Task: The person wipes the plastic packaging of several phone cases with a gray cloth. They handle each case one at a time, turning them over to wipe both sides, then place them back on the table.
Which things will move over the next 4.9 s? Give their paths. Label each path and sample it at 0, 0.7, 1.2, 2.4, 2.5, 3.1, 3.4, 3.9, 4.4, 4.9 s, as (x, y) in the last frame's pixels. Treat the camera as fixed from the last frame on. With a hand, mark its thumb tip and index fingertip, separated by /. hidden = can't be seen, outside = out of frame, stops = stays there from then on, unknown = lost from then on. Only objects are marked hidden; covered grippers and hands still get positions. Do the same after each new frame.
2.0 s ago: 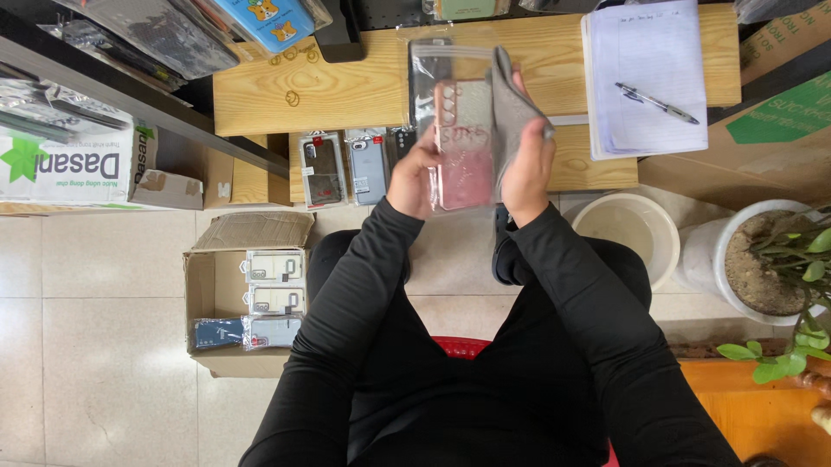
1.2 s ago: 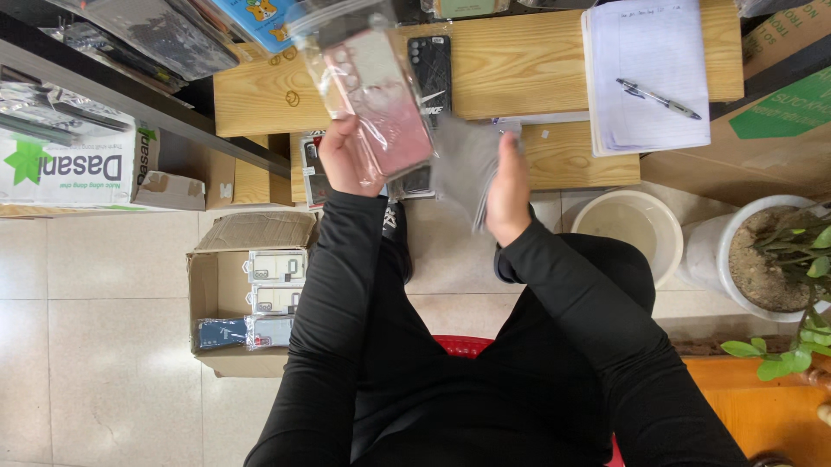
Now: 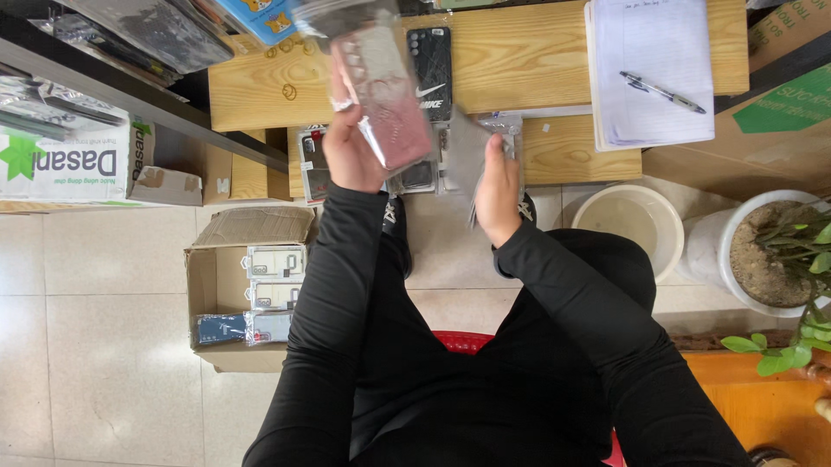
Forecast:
pink phone case in clear zip bag: (377, 88) (439, 93) (384, 92) (459, 198) (460, 202) (463, 202) (461, 189) (460, 181) (457, 174) (457, 188)
gray cloth: (467, 156) (446, 147) (421, 178) (465, 141) (462, 139) (467, 131) (489, 123) (477, 122) (510, 122) (473, 125)
left hand: (356, 105)/(353, 67) (404, 122)/(436, 118) (356, 107)/(381, 84) (469, 171)/(462, 115) (471, 168)/(467, 125) (472, 174)/(476, 128) (464, 190)/(467, 113) (407, 167)/(452, 105) (450, 179)/(445, 96) (459, 185)/(460, 119)
right hand: (500, 152)/(476, 153) (412, 207)/(399, 155) (416, 234)/(388, 209) (455, 198)/(428, 150) (454, 195)/(425, 150) (461, 183)/(435, 138) (475, 172)/(456, 127) (480, 151)/(464, 116) (525, 121)/(502, 94) (479, 166)/(444, 134)

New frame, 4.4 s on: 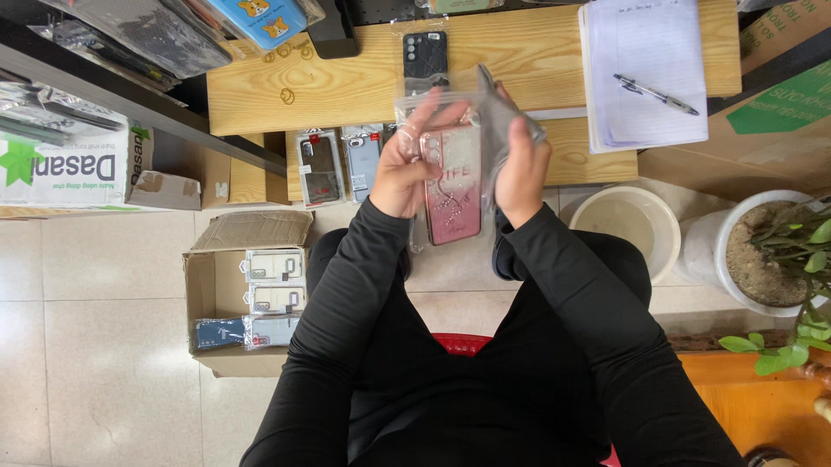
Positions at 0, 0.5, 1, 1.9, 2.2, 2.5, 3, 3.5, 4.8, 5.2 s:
pink phone case in clear zip bag: (452, 175) (453, 189) (435, 210) (447, 204) (446, 195) (442, 208) (448, 180) (448, 185) (445, 239) (452, 191)
gray cloth: (504, 123) (467, 127) (460, 139) (455, 136) (462, 130) (453, 140) (483, 138) (460, 136) (455, 144) (467, 119)
left hand: (445, 180)/(439, 99) (454, 186)/(454, 121) (389, 130)/(447, 96) (455, 175)/(455, 123) (401, 140)/(449, 109) (374, 143)/(447, 110) (439, 166)/(426, 98) (446, 169)/(437, 98) (397, 150)/(444, 128) (446, 181)/(446, 106)
right hand: (518, 122)/(496, 96) (473, 167)/(439, 136) (433, 190)/(420, 141) (448, 184)/(416, 153) (461, 173)/(430, 141) (440, 189)/(413, 162) (492, 142)/(469, 119) (463, 166)/(446, 128) (421, 208)/(401, 165) (464, 156)/(448, 124)

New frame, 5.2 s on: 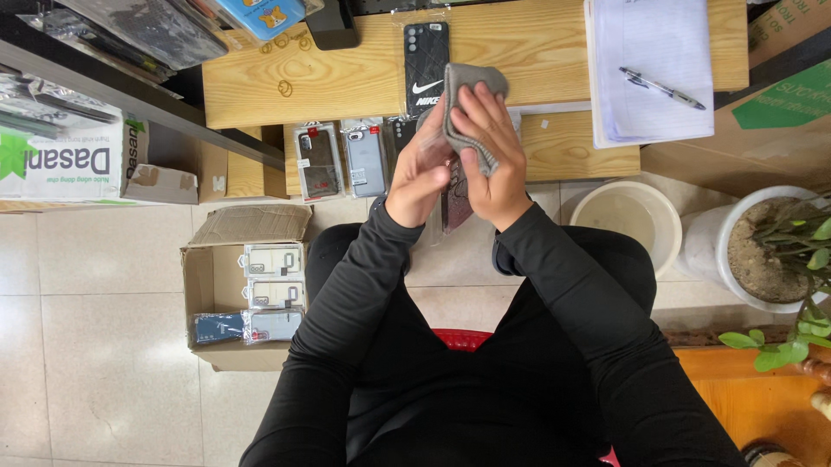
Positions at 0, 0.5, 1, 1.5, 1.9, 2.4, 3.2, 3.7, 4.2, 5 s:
pink phone case in clear zip bag: (456, 188) (452, 172) (457, 200) (442, 155) (437, 183) (464, 205) (444, 190) (447, 189) (458, 174) (454, 193)
gray cloth: (473, 114) (492, 123) (469, 108) (498, 108) (444, 118) (483, 97) (452, 116) (468, 106) (489, 105) (460, 108)
left hand: (450, 178)/(450, 100) (452, 156)/(445, 97) (469, 184)/(456, 105) (395, 119)/(421, 79) (411, 150)/(443, 104) (488, 186)/(466, 114) (418, 180)/(453, 119) (386, 143)/(453, 101) (443, 147)/(474, 109) (441, 143)/(458, 106)
right hand: (469, 152)/(453, 119) (517, 139)/(490, 101) (462, 140)/(465, 98) (514, 119)/(501, 84) (429, 182)/(418, 130) (484, 120)/(487, 77) (458, 168)/(431, 126) (447, 142)/(445, 98) (511, 106)/(492, 110) (459, 137)/(461, 89)

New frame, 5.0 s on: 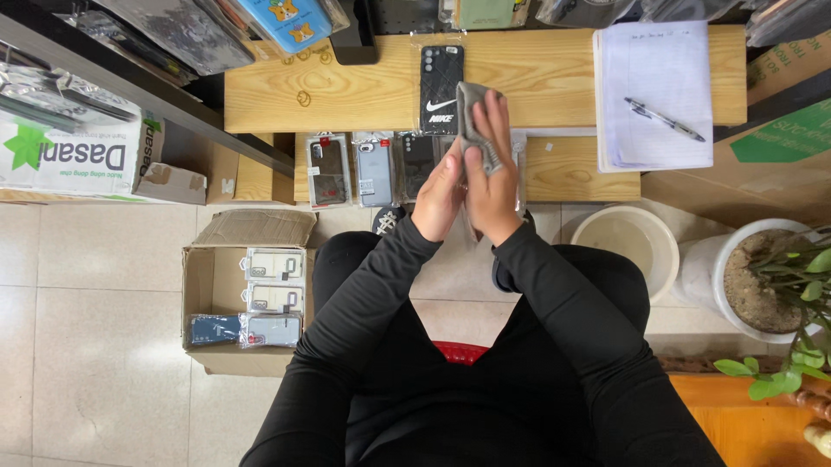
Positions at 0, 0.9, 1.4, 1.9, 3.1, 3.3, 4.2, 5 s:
pink phone case in clear zip bag: (465, 208) (447, 166) (423, 149) (423, 115) (384, 96) (381, 99) (447, 91) (424, 96)
gray cloth: (476, 127) (479, 135) (500, 132) (433, 155) (434, 174) (468, 172) (448, 133) (501, 146)
left hand: (455, 158)/(472, 125) (392, 120)/(427, 89) (357, 107)/(390, 70) (378, 109)/(415, 73) (360, 103)/(355, 69) (353, 101)/(349, 65) (398, 116)/(435, 94) (434, 128)/(436, 119)
right hand: (474, 154)/(479, 109) (488, 170)/(471, 125) (562, 124)/(511, 110) (425, 217)/(403, 174) (441, 206)/(424, 189) (510, 163)/(506, 155) (431, 196)/(418, 143) (543, 129)/(512, 114)

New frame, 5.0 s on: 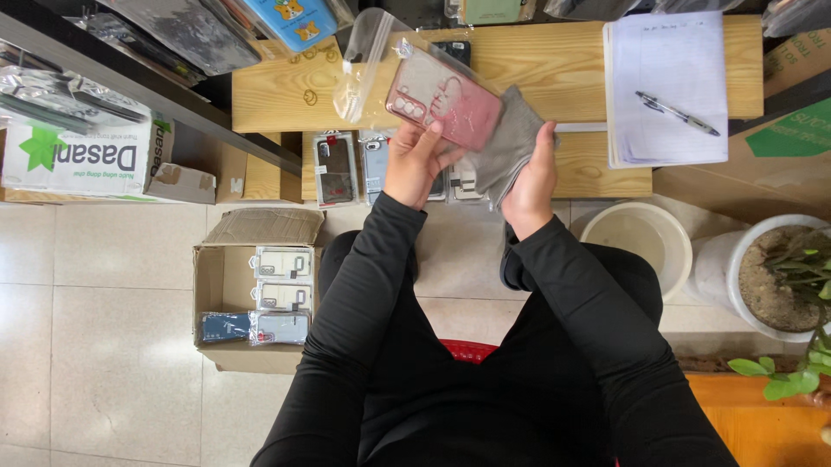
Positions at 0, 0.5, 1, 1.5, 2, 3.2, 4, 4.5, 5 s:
pink phone case in clear zip bag: (431, 96) (400, 86) (468, 121) (435, 104) (485, 103) (488, 93) (437, 111) (453, 126) (493, 158)
gray cloth: (509, 145) (463, 188) (545, 115) (485, 153) (489, 135) (487, 136) (541, 128) (489, 142) (546, 119)
left hand: (441, 127)/(443, 119) (406, 120)/(405, 106) (471, 164)/(469, 144) (445, 130)/(397, 108) (468, 162)/(483, 133) (447, 136)/(491, 122) (423, 140)/(432, 112) (443, 155)/(463, 143) (470, 190)/(486, 144)
right hand: (552, 127)/(519, 112) (497, 164)/(472, 155) (584, 124)/(564, 106) (469, 176)/(477, 148) (462, 190)/(458, 135) (453, 183)/(452, 130) (554, 159)/(532, 108) (477, 179)/(478, 132) (573, 119)/(546, 100)

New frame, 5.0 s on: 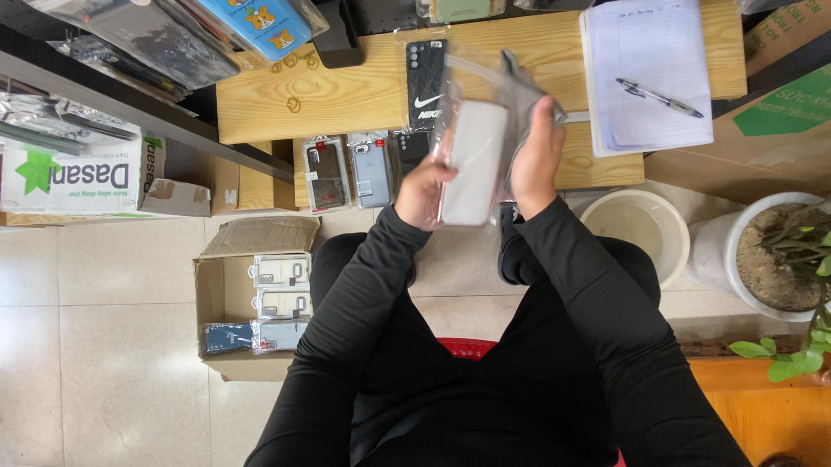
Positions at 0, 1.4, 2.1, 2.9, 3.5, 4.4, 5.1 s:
pink phone case in clear zip bag: (474, 149) (369, 104) (445, 93) (458, 194) (442, 190) (456, 163) (460, 189)
gray cloth: (523, 106) (443, 167) (447, 135) (479, 119) (447, 134) (512, 134) (468, 124)
left hand: (453, 182)/(467, 135) (330, 113)/(355, 84) (406, 132)/(439, 115) (456, 182)/(470, 130) (458, 150)/(459, 135) (455, 160)/(462, 122) (447, 160)/(471, 117)
right hand: (549, 104)/(523, 87) (464, 176)/(438, 155) (430, 181)/(418, 137) (469, 176)/(449, 119) (442, 182)/(421, 151) (529, 113)/(511, 118) (471, 148)/(472, 108)

